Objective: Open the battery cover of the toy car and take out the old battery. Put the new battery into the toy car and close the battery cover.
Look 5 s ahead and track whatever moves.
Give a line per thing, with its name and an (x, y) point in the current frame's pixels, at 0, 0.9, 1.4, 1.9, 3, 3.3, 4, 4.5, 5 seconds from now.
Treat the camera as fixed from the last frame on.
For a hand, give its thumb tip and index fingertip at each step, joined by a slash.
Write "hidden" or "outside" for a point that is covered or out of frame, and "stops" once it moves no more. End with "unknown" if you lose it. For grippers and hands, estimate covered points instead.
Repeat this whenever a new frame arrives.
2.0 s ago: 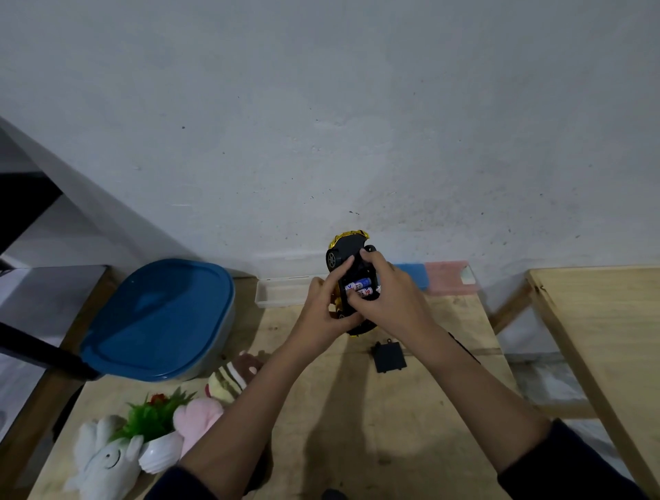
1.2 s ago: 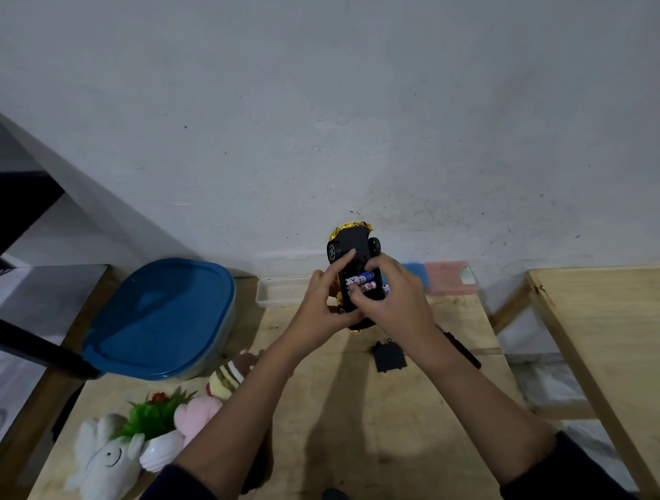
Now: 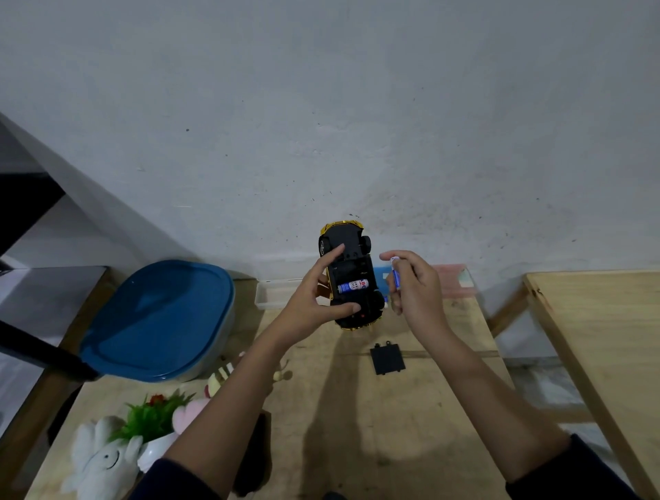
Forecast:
yellow toy car: (351, 274) (343, 256) (342, 247) (347, 251) (322, 340) (327, 349) (327, 348) (334, 362) (337, 349)
blue and white battery: (396, 278) (390, 276) (400, 268) (399, 267) (402, 298) (402, 297) (411, 304) (418, 306) (462, 311)
blue and white battery: (353, 286) (349, 269) (352, 261) (358, 266) (393, 291) (393, 290) (401, 296) (408, 298) (446, 291)
left hand: (358, 303)/(343, 244) (359, 289)/(336, 231) (360, 281)/(332, 221) (364, 285)/(341, 221) (331, 354)/(327, 307) (333, 361)/(331, 315) (340, 350)/(317, 326) (349, 352)/(325, 318) (388, 304)/(381, 284)
right hand: (396, 258)/(381, 256) (375, 261)/(363, 260) (382, 252)/(373, 257) (369, 263)/(365, 250) (385, 285)/(393, 293) (385, 286)/(393, 294) (390, 290)/(399, 299) (397, 292)/(405, 301) (463, 299)/(457, 306)

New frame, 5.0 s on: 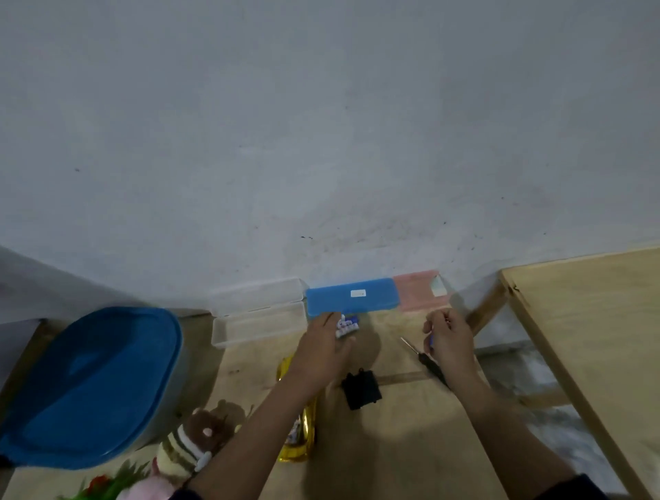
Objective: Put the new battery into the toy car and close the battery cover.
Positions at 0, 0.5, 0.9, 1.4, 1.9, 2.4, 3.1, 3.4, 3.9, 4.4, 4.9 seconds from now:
yellow toy car: (297, 412) (297, 412) (297, 412) (297, 412) (297, 412) (297, 412) (297, 412) (297, 412) (297, 412) (297, 412) (301, 386)
blue and white battery: (430, 341) (442, 317) (444, 314) (445, 314) (447, 316) (416, 301) (414, 289) stops
blue and white battery: (411, 320) (440, 302) (442, 296) (442, 294) (443, 295) (415, 282) (433, 290) (433, 290) (433, 290) hidden hidden
left hand: (355, 332)/(346, 308) (417, 307)/(413, 278) (414, 308)/(415, 279) (415, 304)/(415, 274) (415, 298)/(416, 276) (407, 271)/(415, 266) (411, 283)/(416, 273) (421, 307)/(421, 292) (414, 314)/(417, 294) (388, 311)/(396, 285) (328, 407)/(298, 359)
right hand: (435, 317)/(429, 326) (423, 304)/(422, 308) (422, 302)/(424, 305) (424, 298)/(426, 305) (423, 302)/(428, 304) (403, 293)/(403, 291) (442, 275)/(442, 267) (442, 297)/(446, 289) (440, 302)/(443, 301) (426, 300)/(423, 293) (357, 323)/(349, 314)

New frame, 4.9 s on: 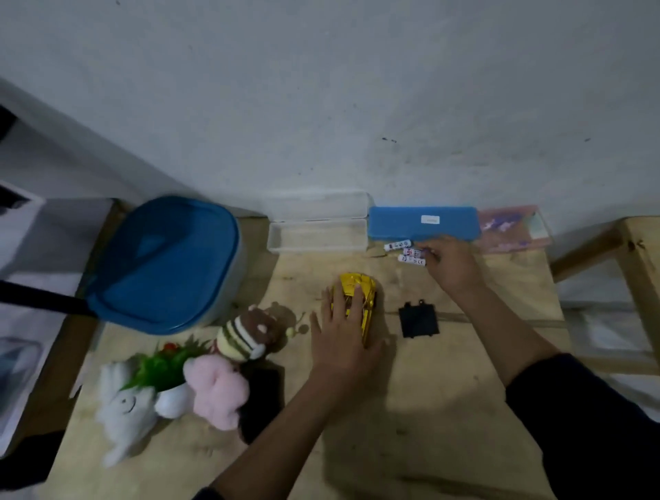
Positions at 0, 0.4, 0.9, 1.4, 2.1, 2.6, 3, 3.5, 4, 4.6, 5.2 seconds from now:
yellow toy car: (358, 307) (350, 311) (349, 293) (297, 312) (217, 299) (183, 295) (184, 283) (249, 274) (235, 249) (246, 244) (211, 257)
blue and white battery: (416, 253) (435, 252) (393, 242) (388, 226) (362, 199) (298, 212) (296, 204) (323, 216) (295, 219) (301, 222) (289, 213)
white battery: (411, 260) (411, 260) (411, 260) (411, 260) (411, 260) (411, 260) (411, 260) (411, 260) (395, 293) (392, 236) (348, 192)
left hand: (383, 332)/(358, 280) (368, 332)/(352, 273) (360, 285)/(354, 246) (350, 311)/(296, 201) (307, 285)/(236, 161) (280, 291)/(216, 156) (278, 281)/(213, 142) (307, 288)/(274, 162) (295, 270)/(246, 169) (297, 270)/(254, 178) (282, 275)/(233, 167)
right hand: (425, 254)/(417, 243) (436, 262)/(434, 254) (389, 256)/(386, 253) (381, 244)/(374, 248) (331, 215)/(344, 185) (288, 227)/(292, 209) (302, 218)/(298, 196) (328, 231)/(315, 223) (384, 303)/(384, 292) (365, 239)/(364, 224) (292, 210)/(286, 181)

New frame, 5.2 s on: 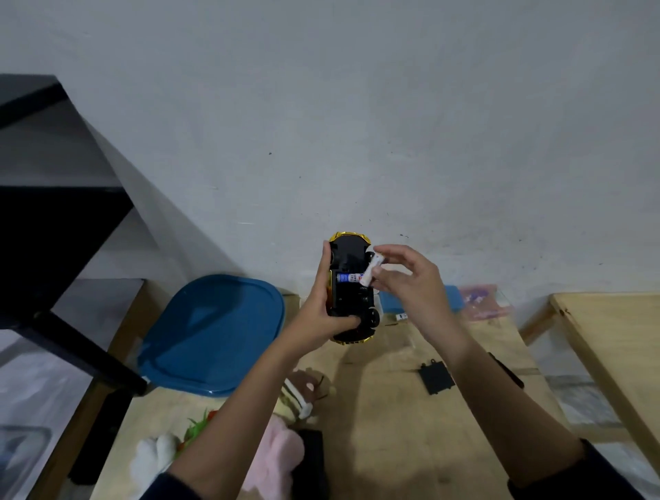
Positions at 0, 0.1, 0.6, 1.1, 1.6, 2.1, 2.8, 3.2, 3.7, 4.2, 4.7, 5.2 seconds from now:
yellow toy car: (353, 288) (356, 290) (359, 286) (359, 286) (352, 292) (326, 293) (331, 292) (336, 279) (341, 271) (346, 271) (348, 270) (360, 278)
blue and white battery: (350, 277) (352, 279) (356, 275) (357, 276) (349, 283) (326, 285) (330, 284) (336, 270) (341, 260) (345, 259) (348, 258) (361, 269)
white battery: (371, 269) (361, 277) (355, 287) (355, 286) (347, 292) (327, 290) (331, 290) (335, 276) (340, 270) (346, 272) (347, 271) (360, 280)
white battery: (401, 316) hidden hidden hidden hidden (400, 311) (391, 295) (349, 279) (353, 279) (350, 281) (349, 282) (357, 291)
left hand: (356, 318)/(328, 243) (359, 320)/(333, 243) (364, 318)/(340, 239) (367, 315)/(342, 240) (355, 321)/(335, 250) (332, 316)/(308, 260) (336, 316)/(310, 260) (341, 305)/(311, 243) (344, 303)/(312, 228) (347, 304)/(320, 223) (349, 305)/(320, 226) (359, 313)/(340, 229)
right hand: (374, 269)/(373, 250) (361, 277)/(351, 260) (359, 291)/(350, 279) (354, 288)/(349, 291) (349, 291)/(343, 288) (403, 320)/(396, 310) (392, 294)/(392, 291) (355, 282)/(362, 275) (360, 284)/(370, 271) (371, 281)/(366, 269) (370, 281)/(365, 276) (378, 293)/(371, 289)

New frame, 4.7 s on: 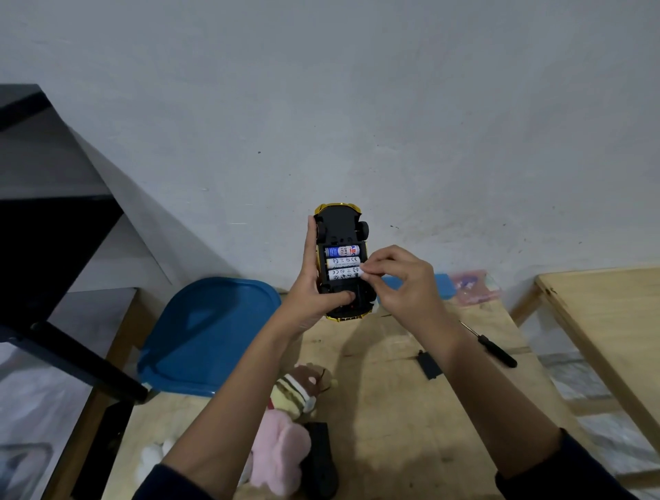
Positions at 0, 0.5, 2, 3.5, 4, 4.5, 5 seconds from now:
yellow toy car: (343, 262) (356, 269) (351, 278) (342, 302) (355, 291) (366, 278) (370, 277)
black battery cover: (429, 365) (429, 365) (429, 365) (435, 348) (375, 266) (370, 275) (374, 274)
blue and white battery: (342, 250) (356, 260) (350, 269) (341, 293) (348, 281) hidden hidden
white battery: (343, 262) (356, 271) (351, 280) (343, 301) (355, 291) hidden hidden
white battery: (345, 273) (354, 282) (350, 290) (343, 310) (355, 301) hidden hidden
left hand: (347, 296)/(314, 221) (357, 303)/(333, 223) (351, 311)/(331, 238) (349, 329)/(324, 268) (360, 322)/(333, 253) (372, 309)/(342, 233) (376, 307)/(347, 226)
right hand: (366, 272)/(361, 267) (374, 282)/(367, 279) (366, 286)/(358, 267) (438, 348)/(445, 343) (386, 268)/(389, 253) (382, 268)/(386, 257) (391, 266)/(392, 258)

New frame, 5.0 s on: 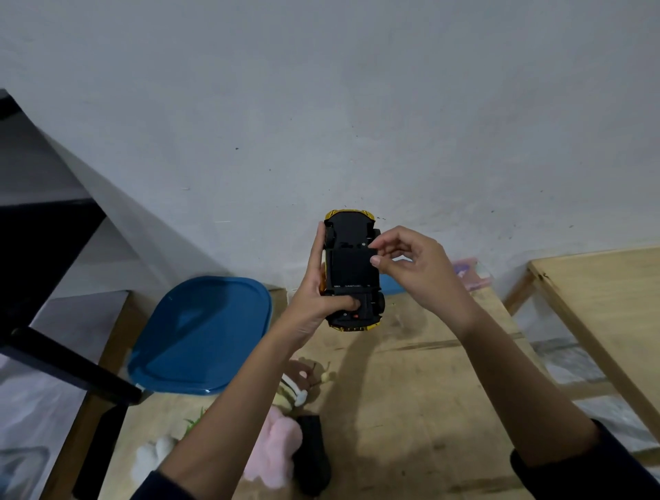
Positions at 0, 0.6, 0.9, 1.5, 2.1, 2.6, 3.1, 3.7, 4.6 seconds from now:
yellow toy car: (352, 270) (351, 267) (348, 267) (349, 265) (348, 265) (348, 268) (348, 285) (350, 288) (353, 276)
black battery cover: (354, 267) (352, 264) (348, 263) (347, 261) (349, 263) (348, 265) (351, 279) (354, 281) (353, 271)
black-handled screwdriver: (482, 329) (482, 329) (482, 329) (482, 329) (482, 329) (482, 329) (482, 329) (479, 324) (404, 237)
left hand: (359, 300)/(327, 220) (357, 295)/(326, 216) (352, 297)/(323, 218) (355, 269)/(321, 214) (350, 260)/(325, 212) (348, 264)/(324, 219) (347, 280)/(322, 241) (349, 284)/(329, 247) (352, 273)/(324, 231)
right hand: (372, 259)/(371, 250) (371, 253)/(372, 247) (368, 254)/(368, 248) (363, 257)/(362, 243) (357, 267)/(360, 246) (361, 273)/(357, 260) (409, 290)/(409, 280) (481, 330)/(480, 328) (414, 232)/(409, 233)

